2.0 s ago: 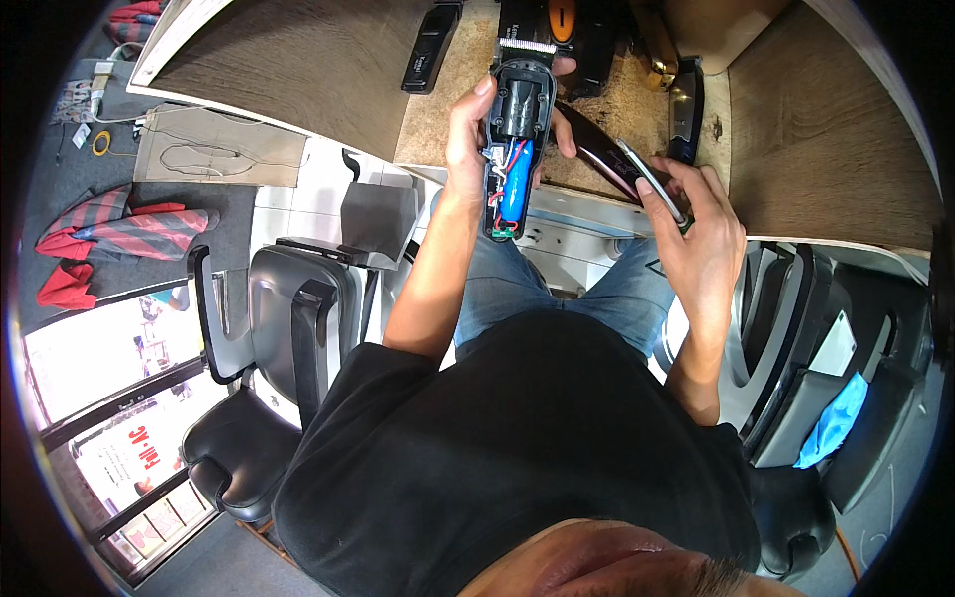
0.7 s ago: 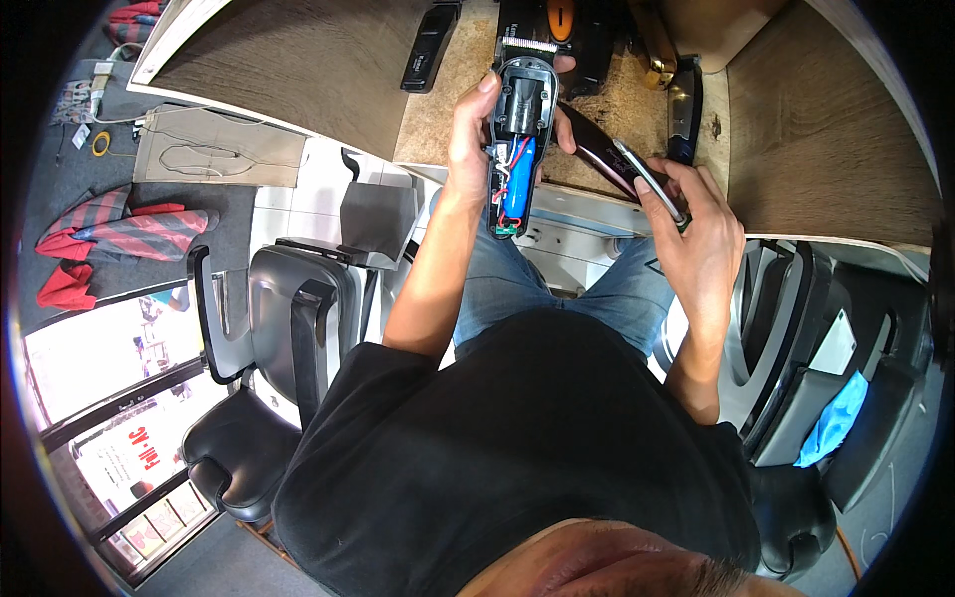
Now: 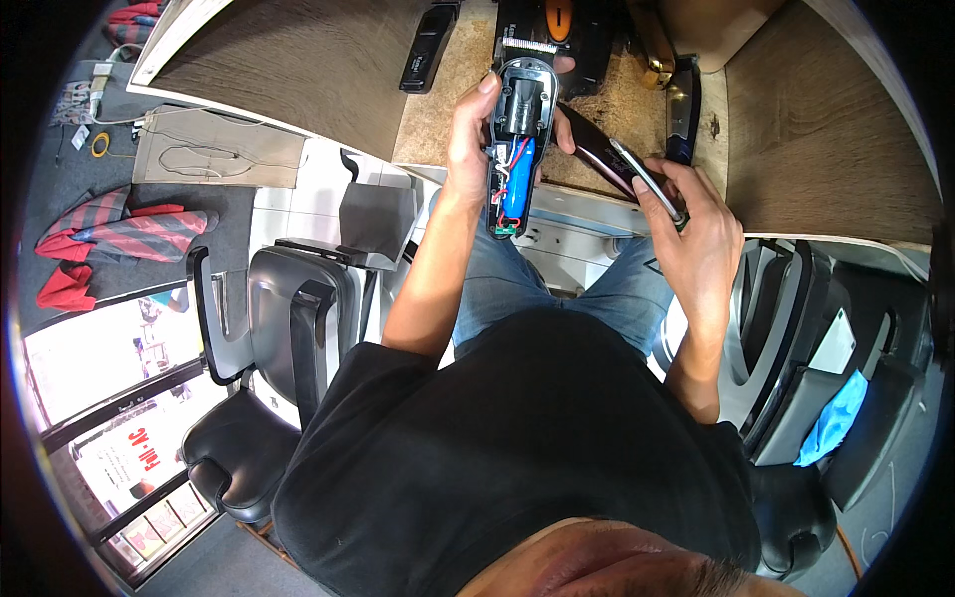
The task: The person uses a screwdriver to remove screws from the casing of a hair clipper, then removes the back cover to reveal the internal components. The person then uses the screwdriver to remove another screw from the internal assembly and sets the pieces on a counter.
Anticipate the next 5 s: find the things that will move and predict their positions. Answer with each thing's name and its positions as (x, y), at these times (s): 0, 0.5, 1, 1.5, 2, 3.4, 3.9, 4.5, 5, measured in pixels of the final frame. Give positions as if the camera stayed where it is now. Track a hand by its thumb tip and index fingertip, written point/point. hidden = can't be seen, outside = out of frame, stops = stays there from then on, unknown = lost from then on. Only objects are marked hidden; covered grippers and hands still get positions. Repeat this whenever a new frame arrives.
opened black hair clipper with blue battery: (519, 139) (523, 138) (521, 136) (523, 135) (530, 137) (538, 146) (542, 151) (532, 139) (528, 138)
green-handled screwdriver: (673, 213) (675, 214) (686, 255) (557, 311) (657, 215) (644, 211) (654, 220) (675, 221) (658, 217)
left hand: (484, 77)/(566, 71) (491, 74)/(571, 70) (492, 72)/(570, 77) (489, 70)/(566, 72) (518, 84)/(570, 71) (539, 99)/(575, 79) (556, 116)/(579, 84) (517, 79)/(578, 76) (499, 69)/(579, 76)
right hand: (645, 192)/(660, 167) (647, 192)/(660, 168) (663, 296)/(661, 232) (553, 366)/(529, 320) (652, 266)/(663, 212) (643, 250)/(651, 206) (660, 264)/(657, 211) (708, 288)/(680, 215) (675, 275)/(650, 219)

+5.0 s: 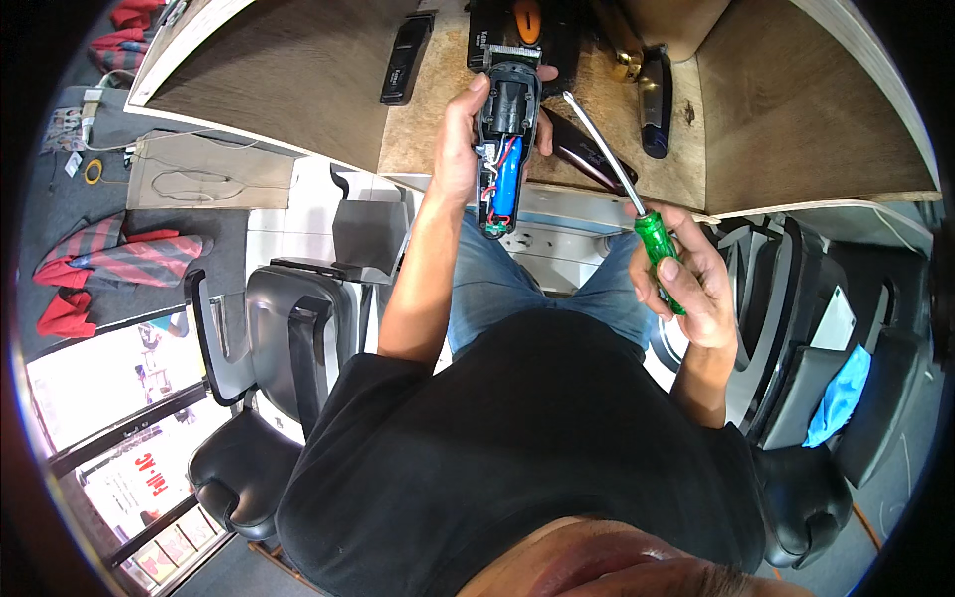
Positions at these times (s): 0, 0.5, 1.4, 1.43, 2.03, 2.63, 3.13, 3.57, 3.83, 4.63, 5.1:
green-handled screwdriver: (639, 206) (616, 216) (599, 222) (599, 222) (602, 221) (609, 217) (645, 189) (641, 191) (639, 193) (634, 196) (625, 204)
left hand: (473, 75)/(552, 76) (477, 71)/(550, 74) (476, 70)/(554, 72) (476, 70)/(554, 72) (483, 73)/(553, 71) (490, 82)/(551, 80) (489, 83)/(554, 81) (491, 83)/(555, 80) (491, 84)/(554, 81) (492, 82)/(554, 79) (516, 100)/(554, 78)
right hand: (659, 262)/(631, 210) (634, 262)/(609, 222) (620, 271)/(601, 231) (620, 273)/(600, 234) (622, 275)/(602, 233) (629, 266)/(610, 223) (661, 236)/(636, 193) (657, 236)/(635, 195) (656, 237)/(632, 197) (650, 243)/(629, 201) (638, 252)/(621, 207)

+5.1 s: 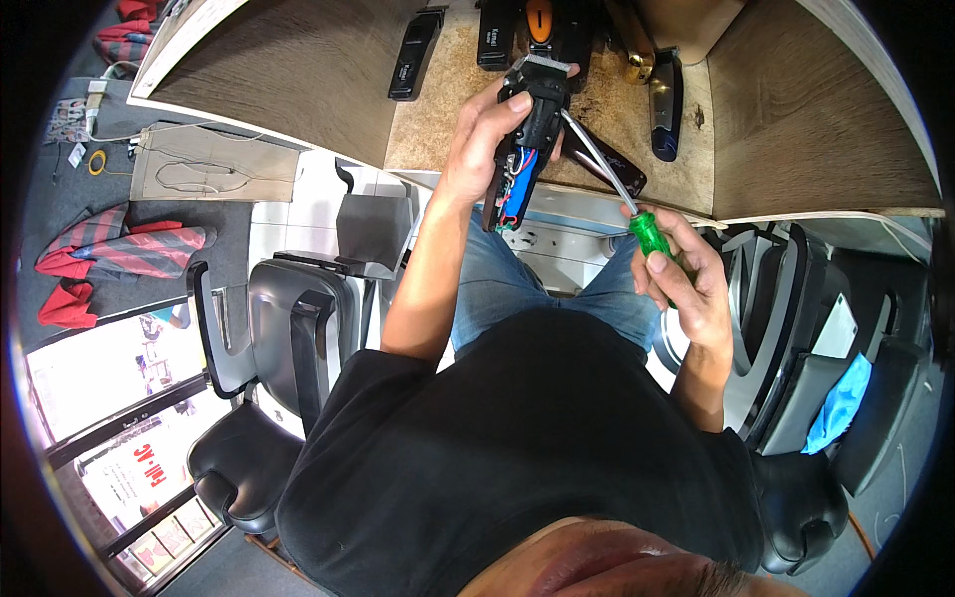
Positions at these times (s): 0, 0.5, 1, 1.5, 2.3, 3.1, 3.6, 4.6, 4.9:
left hand: (526, 99)/(564, 78) (527, 101)/(563, 75) (531, 105)/(565, 75) (512, 84)/(560, 73) (468, 68)/(556, 87) (497, 76)/(558, 67) (500, 78)/(561, 69) stops

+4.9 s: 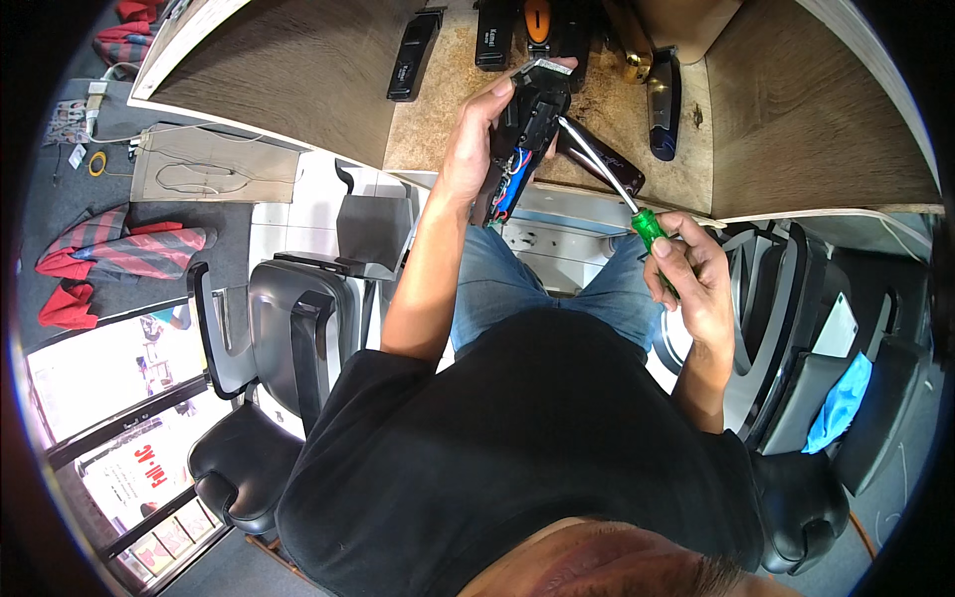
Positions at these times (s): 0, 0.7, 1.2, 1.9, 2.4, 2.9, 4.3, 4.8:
left hand: (501, 81)/(563, 71) (497, 80)/(561, 73) (507, 81)/(563, 70) (500, 76)/(563, 68) (499, 79)/(562, 67) (500, 80)/(560, 71) (529, 95)/(577, 87) (521, 92)/(573, 82)
right hand: (653, 240)/(641, 232) (652, 240)/(640, 233) (651, 240)/(640, 235) (647, 246)/(638, 237) (645, 247)/(637, 238) (647, 248)/(641, 237) (683, 232)/(652, 239) (677, 233)/(651, 239)

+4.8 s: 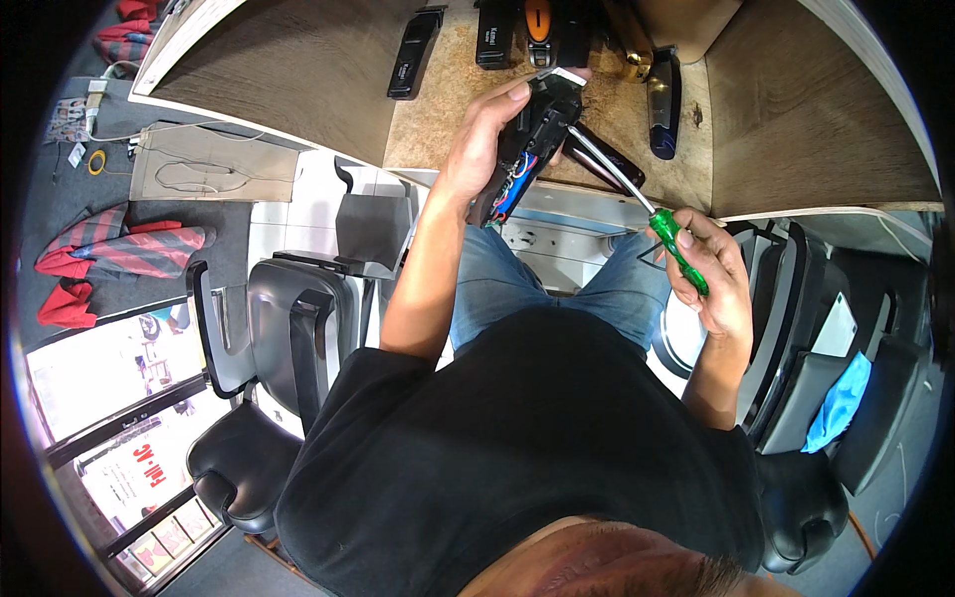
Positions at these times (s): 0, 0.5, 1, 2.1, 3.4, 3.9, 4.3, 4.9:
green-handled screwdriver: (648, 206) (646, 206) (645, 209) (651, 207) (649, 198) (657, 164) (657, 168) (656, 145)
left hand: (522, 90)/(573, 81) (523, 91)/(572, 80) (524, 93)/(573, 83) (542, 102)/(583, 88) (532, 86)/(576, 78) (501, 66)/(553, 56) (508, 69)/(560, 59) (503, 70)/(556, 67)
right hand: (677, 232)/(651, 237) (672, 237)/(653, 239) (670, 239)/(654, 239) (667, 239)/(665, 227) (662, 224)/(663, 179) (690, 189)/(706, 133) (693, 181)/(712, 140) (704, 203)/(751, 169)

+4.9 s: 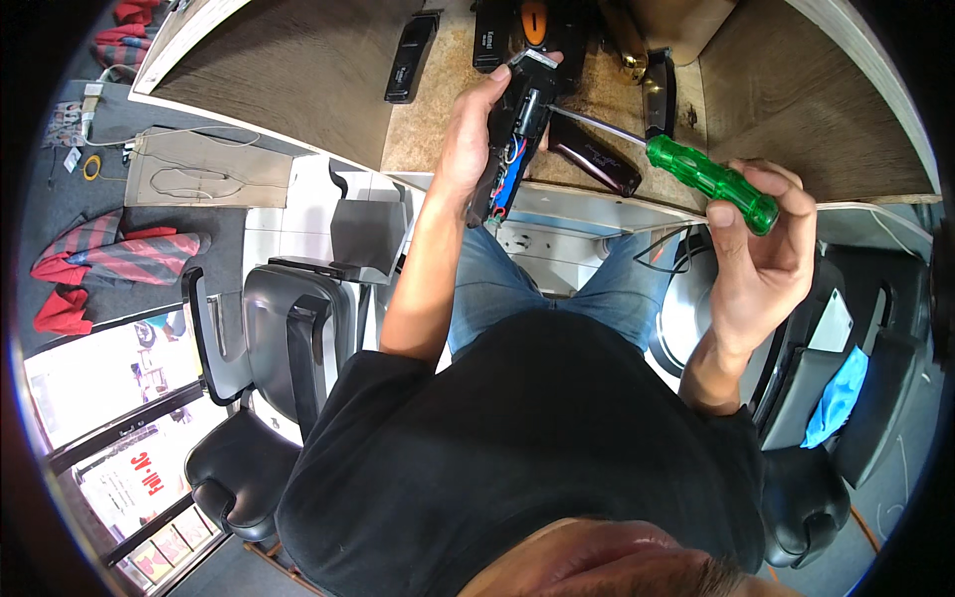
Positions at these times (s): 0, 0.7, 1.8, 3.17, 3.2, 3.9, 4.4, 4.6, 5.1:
right hand: (701, 203)/(747, 168) (734, 183)/(764, 149) (710, 204)/(737, 169) (702, 211)/(730, 179) (704, 209)/(730, 177) (700, 202)/(724, 169) (698, 201)/(715, 173) (698, 192)/(716, 167) (696, 205)/(721, 169)

